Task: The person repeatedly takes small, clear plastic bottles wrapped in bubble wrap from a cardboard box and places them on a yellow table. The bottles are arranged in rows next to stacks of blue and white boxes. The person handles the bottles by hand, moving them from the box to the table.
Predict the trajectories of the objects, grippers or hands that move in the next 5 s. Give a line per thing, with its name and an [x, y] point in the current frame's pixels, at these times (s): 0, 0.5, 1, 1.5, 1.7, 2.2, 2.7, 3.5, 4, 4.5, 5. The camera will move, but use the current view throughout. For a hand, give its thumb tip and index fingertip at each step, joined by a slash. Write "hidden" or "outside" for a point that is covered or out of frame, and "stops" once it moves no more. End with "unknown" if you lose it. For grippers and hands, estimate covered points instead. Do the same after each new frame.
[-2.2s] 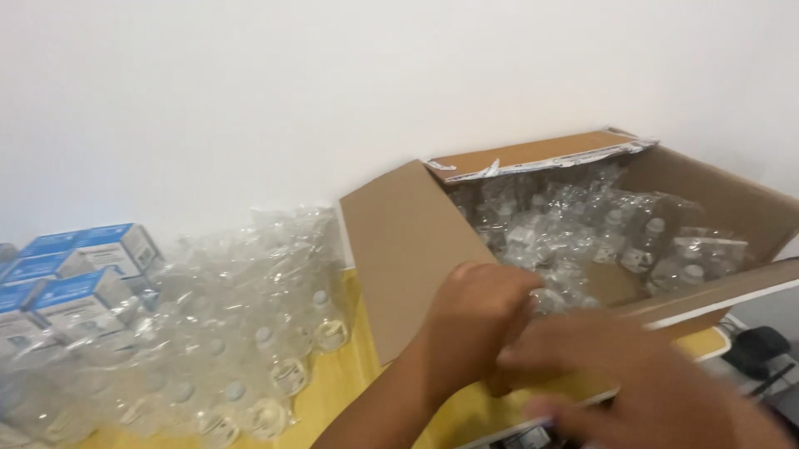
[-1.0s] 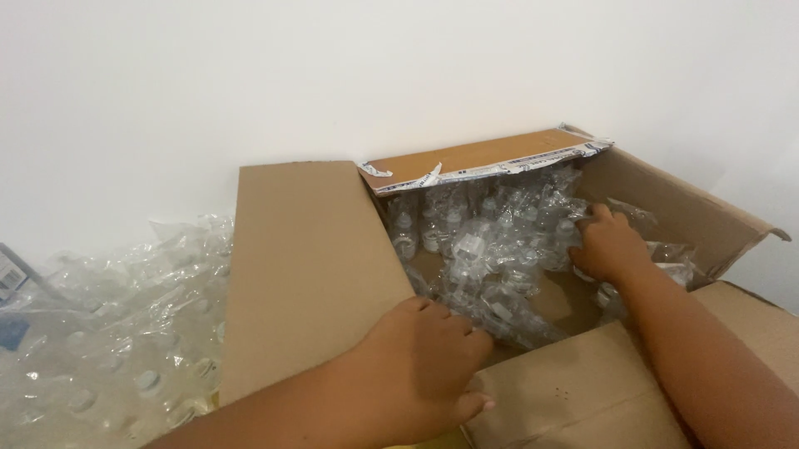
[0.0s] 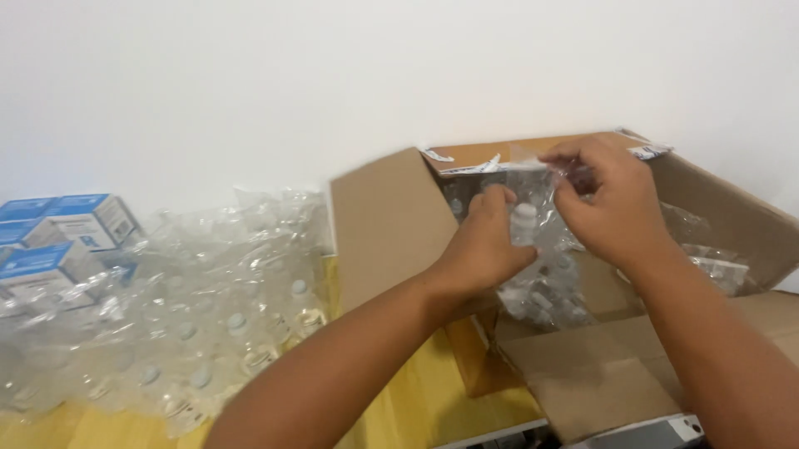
small clear bottle in plastic wrap: [526, 243] [489, 259] [336, 418] [289, 394] [302, 378] [311, 382] [308, 375] [311, 377] [299, 383] stops
left hand: [540, 254]/[516, 199] [482, 294]/[476, 233] outside/[372, 388] [315, 430]/[315, 376] [316, 418]/[312, 368] [311, 414]/[316, 358] stops
right hand: [556, 177]/[549, 158] [501, 140]/[515, 102] [337, 310]/[345, 288] [279, 383]/[328, 315] [297, 359]/[317, 324] [311, 350]/[316, 333] [313, 348]/[317, 331] [321, 350]/[327, 337] [318, 323]/[313, 318] [322, 312]/[314, 302] [321, 300]/[312, 297]

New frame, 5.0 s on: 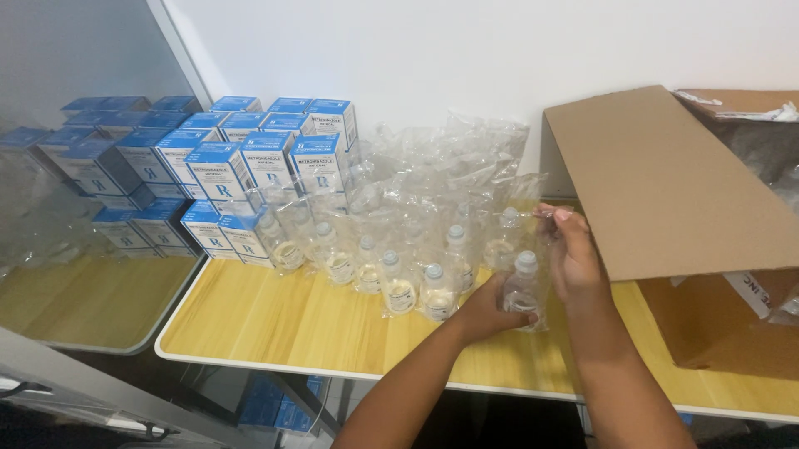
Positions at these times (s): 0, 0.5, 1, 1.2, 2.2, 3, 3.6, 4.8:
small clear bottle in plastic wrap: [522, 289] [526, 289] [518, 269] [515, 261] [521, 257] [532, 246] [511, 256] [506, 254]
left hand: [534, 318]/[528, 275] [535, 319]/[528, 275] [532, 293]/[523, 262] [527, 286]/[515, 260] [501, 270]/[508, 263] [506, 275]/[515, 271] [516, 306]/[531, 279] [512, 307]/[514, 275]
right hand: [563, 216]/[550, 213] [531, 230]/[531, 224] [537, 239]/[531, 222] [530, 264]/[524, 249] [528, 271]/[526, 246] [538, 266]/[537, 248] [520, 283]/[523, 252] [512, 281]/[525, 255]

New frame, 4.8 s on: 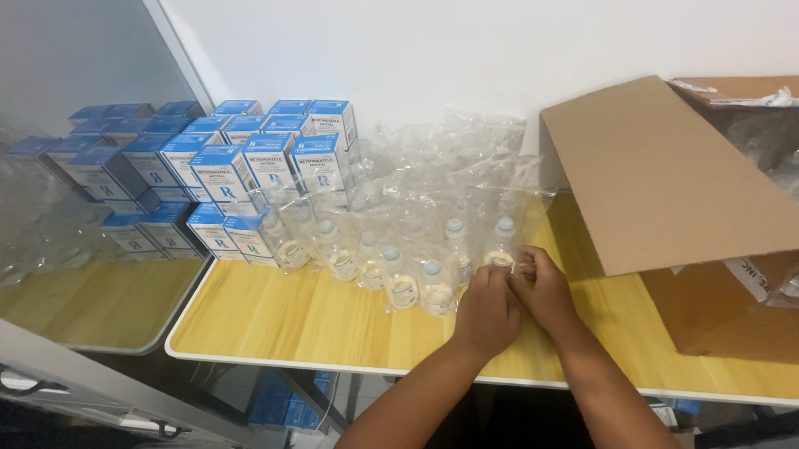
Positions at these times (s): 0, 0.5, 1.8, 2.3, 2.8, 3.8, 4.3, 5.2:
small clear bottle in plastic wrap: hidden hidden hidden hidden hidden [725, 151] [776, 133] [757, 205]
open brown cardboard box: [702, 222] [702, 222] outside outside outside [718, 212] stops
left hand: [507, 300]/[509, 269] [508, 299]/[508, 277] outside [774, 178]/[795, 172] [758, 160]/[758, 166] [727, 122]/[735, 110] outside [755, 194]/[757, 154]
right hand: [508, 275]/[520, 249] [509, 281]/[521, 247] [529, 371]/[515, 335] outside outside [769, 203]/[766, 162] [782, 190]/outside [769, 253]/[782, 205]

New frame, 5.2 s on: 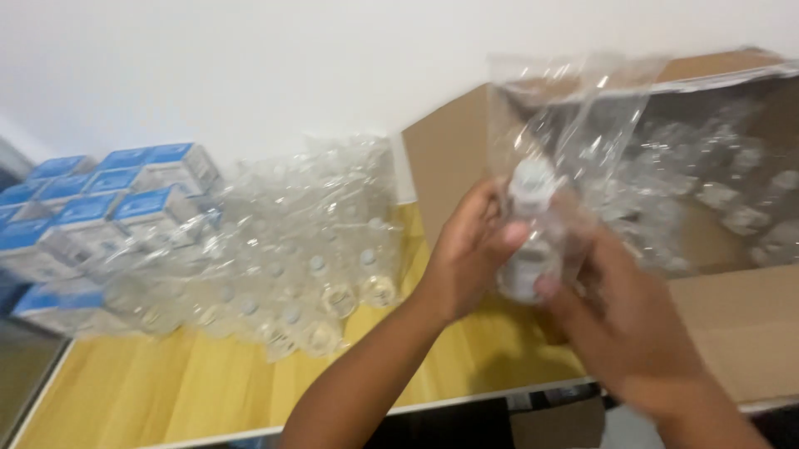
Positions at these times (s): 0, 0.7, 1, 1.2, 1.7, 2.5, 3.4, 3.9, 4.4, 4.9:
small clear bottle in plastic wrap: [531, 234] [400, 333] [404, 332] [402, 333] [397, 334] [403, 334] [403, 338] [399, 337] [401, 329] [402, 329]
left hand: [519, 229]/[528, 184] [386, 318]/[393, 308] [388, 318]/[393, 313] [393, 318]/[397, 311] [413, 346]/[406, 310] [418, 348]/[415, 313] [416, 352]/[412, 313] [417, 355]/[413, 318] [417, 355]/[414, 319] [419, 361]/[414, 321]
right hand: [543, 280]/[555, 229] [410, 355]/[412, 321] [420, 333]/[416, 324] [417, 322]/[420, 299] [413, 315]/[415, 301] [432, 296]/[433, 292] [426, 267]/[421, 264] [402, 268]/[405, 261] [409, 250]/[415, 243] [405, 246]/[414, 242]

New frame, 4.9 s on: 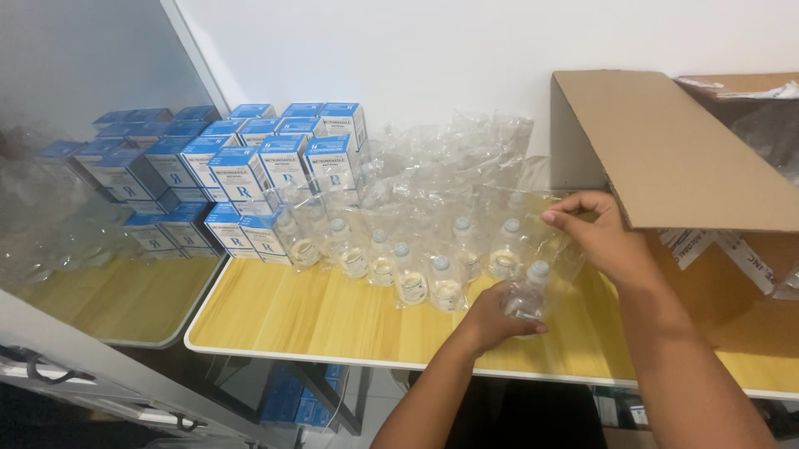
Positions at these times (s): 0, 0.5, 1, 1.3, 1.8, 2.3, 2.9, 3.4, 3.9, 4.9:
small clear bottle in plastic wrap: [528, 298] [522, 292] [525, 285] [530, 288] [526, 278] [526, 268] [541, 248] [529, 277] [527, 295] [535, 298]
left hand: [544, 331]/[536, 294] [541, 317]/[538, 288] [540, 319]/[534, 284] [540, 321]/[537, 289] [535, 310]/[534, 285] [528, 298]/[526, 275] [502, 276]/[518, 266] [498, 275]/[503, 256] [503, 273]/[511, 272] [527, 221]/[532, 218]
right hand: [548, 217]/[555, 216] [544, 225]/[552, 202] [550, 246]/[548, 246] [567, 234]/[568, 234] [570, 242]/[571, 234] [530, 276]/[529, 252] [551, 248]/[553, 228] [537, 281]/[537, 259] [525, 317]/[530, 282] [526, 320]/[537, 283]

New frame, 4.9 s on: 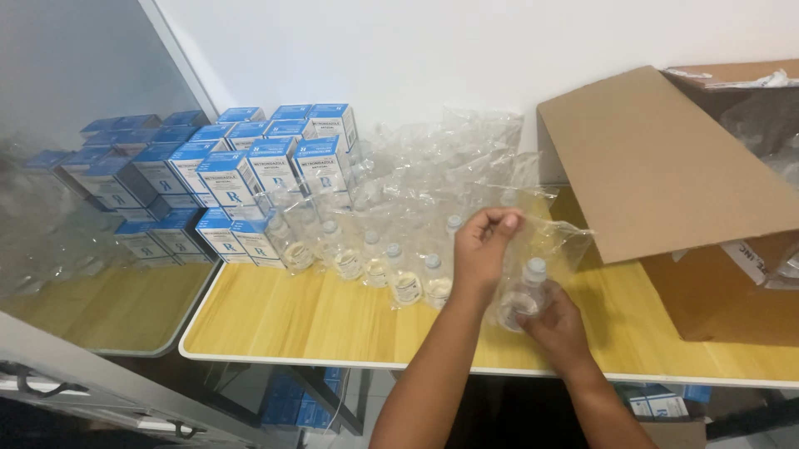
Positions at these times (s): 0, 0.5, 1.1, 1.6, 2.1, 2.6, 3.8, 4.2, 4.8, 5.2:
small clear bottle in plastic wrap: [526, 296] [526, 289] [493, 282] [481, 271] [480, 272] [478, 277] [494, 259] stops
small clear bottle in plastic wrap: hidden hidden hidden hidden hidden hidden [783, 169] [783, 169] outside outside
small clear bottle in plastic wrap: [436, 283] [436, 283] [434, 294] [443, 274] [443, 274] [441, 276] [466, 257] stops
open brown cardboard box: [699, 208] [699, 208] [699, 208] [699, 208] [699, 208] [699, 208] outside outside outside outside
left hand: [515, 219]/[520, 216] [496, 322]/[490, 302] [464, 336]/[440, 343] [453, 309]/[446, 308] [452, 304]/[445, 306] [459, 302]/[445, 311] outside/[794, 371] unknown
right hand: [519, 317]/[529, 280] [526, 306]/[532, 277] [496, 304]/[506, 272] [488, 297]/[505, 272] [488, 299]/[506, 273] [487, 301]/[507, 276] outside outside outside outside

